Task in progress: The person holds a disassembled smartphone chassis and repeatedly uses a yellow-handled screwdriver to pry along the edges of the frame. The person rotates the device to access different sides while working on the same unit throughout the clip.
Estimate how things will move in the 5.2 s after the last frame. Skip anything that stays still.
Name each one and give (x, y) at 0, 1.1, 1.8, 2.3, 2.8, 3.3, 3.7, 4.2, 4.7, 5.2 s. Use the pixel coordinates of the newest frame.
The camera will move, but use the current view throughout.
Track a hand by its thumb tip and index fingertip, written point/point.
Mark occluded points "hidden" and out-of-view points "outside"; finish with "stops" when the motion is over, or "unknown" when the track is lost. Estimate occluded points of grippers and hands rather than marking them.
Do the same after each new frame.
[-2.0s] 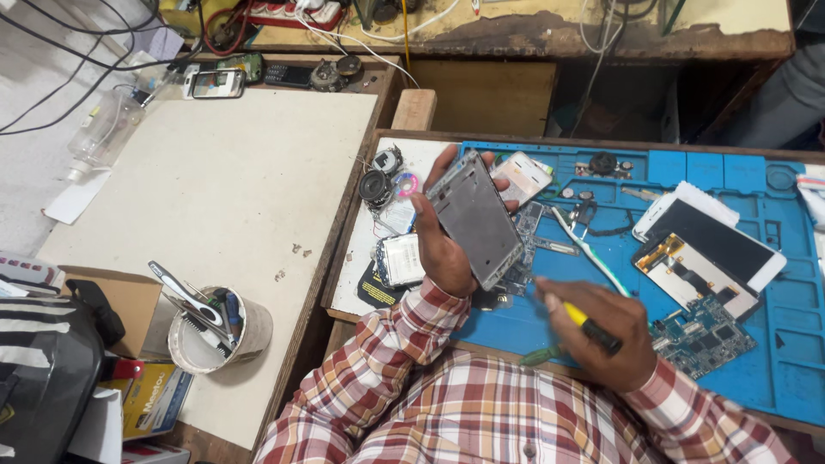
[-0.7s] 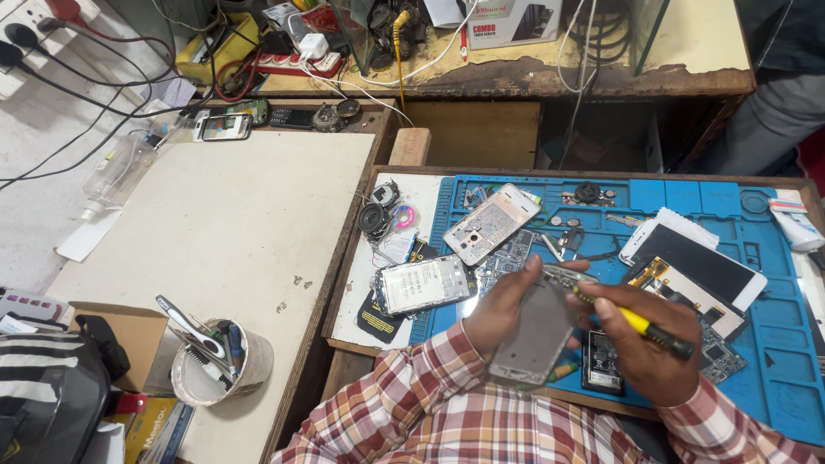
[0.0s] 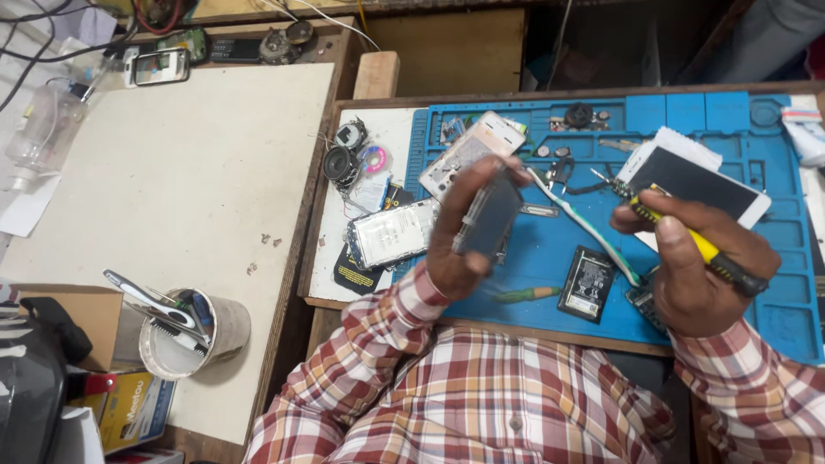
gray smartphone chassis: (490, 219) (467, 192) (500, 218) (509, 233) (505, 229) (467, 193) (459, 189) (493, 211) (519, 248) (520, 252)
yellow-handled screwdriver: (690, 237) (604, 249) (596, 242) (594, 243) (583, 248) (555, 280) (542, 287) (534, 295) (581, 262) (607, 244)
left hand: (508, 276)/(524, 188) (404, 154)/(485, 136) (452, 169)/(528, 162) (471, 180)/(544, 185) (462, 176)/(539, 179) (410, 148)/(491, 138) (398, 154)/(482, 139) (434, 159)/(500, 140) (481, 188)/(552, 180) (489, 190)/(556, 184)
right hand: (666, 218)/(647, 204) (578, 251)/(575, 222) (576, 244)/(580, 205) (572, 240)/(576, 206) (564, 242)/(562, 210) (538, 276)/(531, 261) (526, 287)/(519, 269) (517, 298)/(498, 279) (559, 259)/(540, 235) (582, 235)/(571, 207)

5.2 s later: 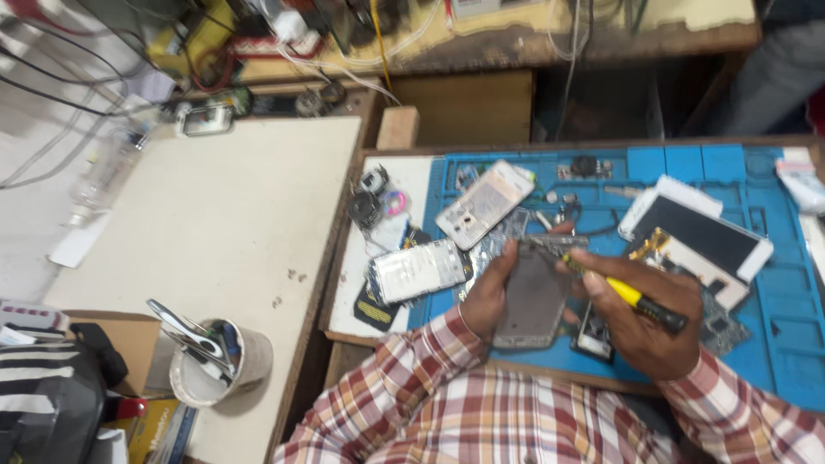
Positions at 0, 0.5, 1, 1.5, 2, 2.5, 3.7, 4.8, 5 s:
gray smartphone chassis: (534, 294) (516, 275) (524, 279) (518, 279) (492, 257) (466, 238) (468, 234) (526, 275) (522, 277)
yellow-handled screwdriver: (616, 287) (616, 268) (567, 319) (559, 329) (537, 337) (539, 328) (581, 298) (572, 302) (571, 306)
left hand: (504, 235)/(567, 230) (484, 231)/(534, 207) (497, 249)/(544, 219) (490, 253)/(536, 217) (443, 229)/(494, 186) (404, 214)/(459, 170) (407, 201)/(484, 183) (495, 227)/(536, 239) (490, 230)/(531, 245)
right hand: (592, 279)/(581, 252) (598, 261)/(594, 234) (552, 301)/(550, 273) (542, 317)/(535, 286) (521, 334)/(507, 303) (524, 334)/(506, 306) (563, 297)/(547, 274) (557, 297)/(547, 272) (556, 298)/(546, 273)

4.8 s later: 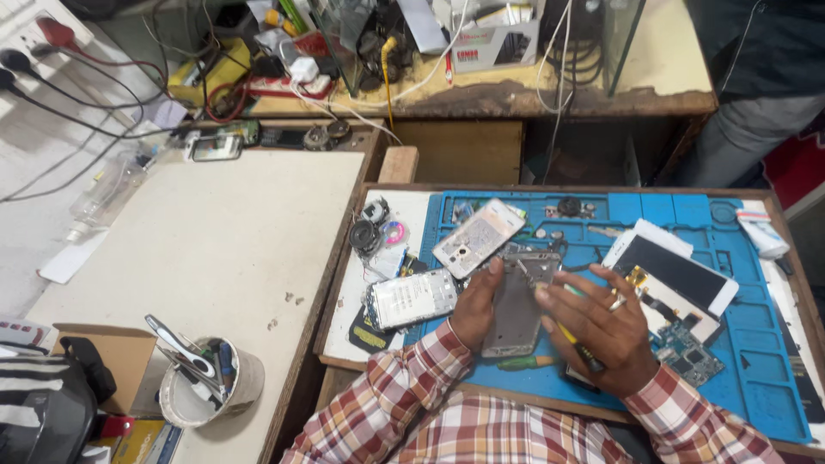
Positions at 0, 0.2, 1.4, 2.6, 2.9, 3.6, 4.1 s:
gray smartphone chassis: (520, 305) (516, 307) (494, 283) (504, 298) (516, 318) stops
yellow-handled screwdriver: (563, 330) (562, 334) (556, 326) (532, 343) (571, 319) (561, 326) (560, 324)
left hand: (493, 259)/(529, 272) (488, 261)/(525, 278) (459, 254)/(507, 239) (466, 244)/(531, 254) (493, 261)/(546, 285) (494, 265)/(525, 288) (492, 262)/(527, 283)
right hand: (549, 326)/(541, 301) (548, 327)/(540, 302) (542, 322)/(536, 302) (520, 349)/(503, 334) (556, 318)/(540, 295) (544, 323)/(539, 291) (544, 323)/(541, 289)

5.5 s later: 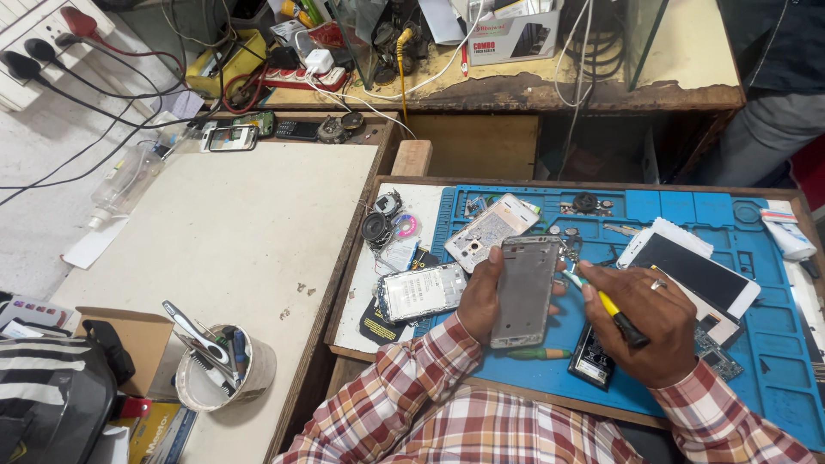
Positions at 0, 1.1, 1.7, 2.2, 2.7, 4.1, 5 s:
gray smartphone chassis: (525, 291) (492, 261) (529, 298) (536, 309) (528, 295) (514, 282) (510, 278)
yellow-handled screwdriver: (603, 300) (547, 344) (565, 329) (588, 314) (619, 305) (577, 316) (542, 345)
left hand: (492, 247)/(550, 253) (445, 224)/(510, 218) (499, 239)/(562, 260) (511, 254)/(557, 280) (494, 244)/(558, 255) (474, 242)/(532, 240) (469, 233)/(533, 235)
right hand: (588, 291)/(585, 266) (535, 347)/(523, 324) (550, 332)/(534, 308) (571, 310)/(567, 280) (599, 294)/(595, 270) (564, 313)/(558, 286) (530, 348)/(514, 336)

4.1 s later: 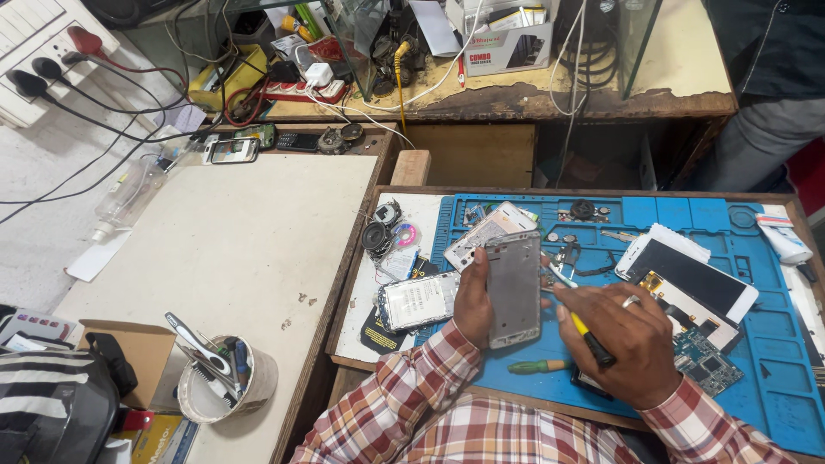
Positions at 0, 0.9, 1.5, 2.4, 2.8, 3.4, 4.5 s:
gray smartphone chassis: (513, 289) (509, 285) (537, 325) (532, 306) (538, 315) stops
yellow-handled screwdriver: (576, 322) (542, 352) (618, 309) (630, 302) (586, 340) (565, 348) (562, 347)
left hand: (473, 250)/(531, 247) (468, 241)/(531, 242) (518, 267)/(572, 296) (500, 255)/(559, 268) (509, 268)/(559, 281) (497, 268)/(550, 274) (505, 266)/(551, 284)
right hand: (563, 319)/(557, 292) (530, 354)/(514, 343) (596, 305)/(581, 282) (613, 293)/(606, 272) (570, 324)/(568, 298) (551, 343)/(543, 310) (554, 335)/(548, 306)

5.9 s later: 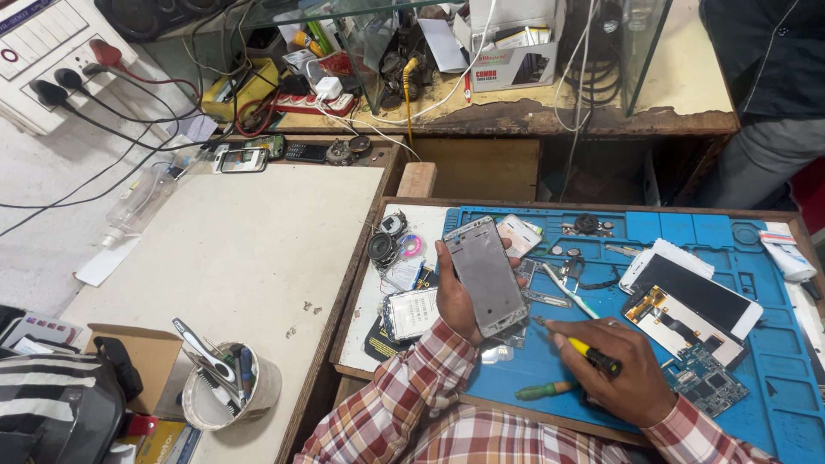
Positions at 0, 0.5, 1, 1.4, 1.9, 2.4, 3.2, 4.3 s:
gray smartphone chassis: (486, 277) (499, 285) (525, 309) (525, 311) (525, 312) (537, 326) (536, 319) (498, 283)
yellow-handled screwdriver: (575, 344) (570, 346) (593, 325) (588, 327) (597, 327) (576, 346) (586, 335) (565, 351)
left hand: (435, 244)/(501, 235) (451, 246)/(514, 241) (491, 257)/(553, 275) (488, 258)/(552, 273) (486, 259)/(555, 274) (503, 280)/(533, 287) (502, 270)/(553, 285) (455, 248)/(509, 238)
right hand: (561, 349)/(551, 321) (557, 343)/(551, 321) (579, 318)/(576, 291) (575, 319)/(571, 292) (581, 316)/(575, 292) (563, 335)/(555, 308) (569, 325)/(566, 296) (553, 348)/(546, 333)

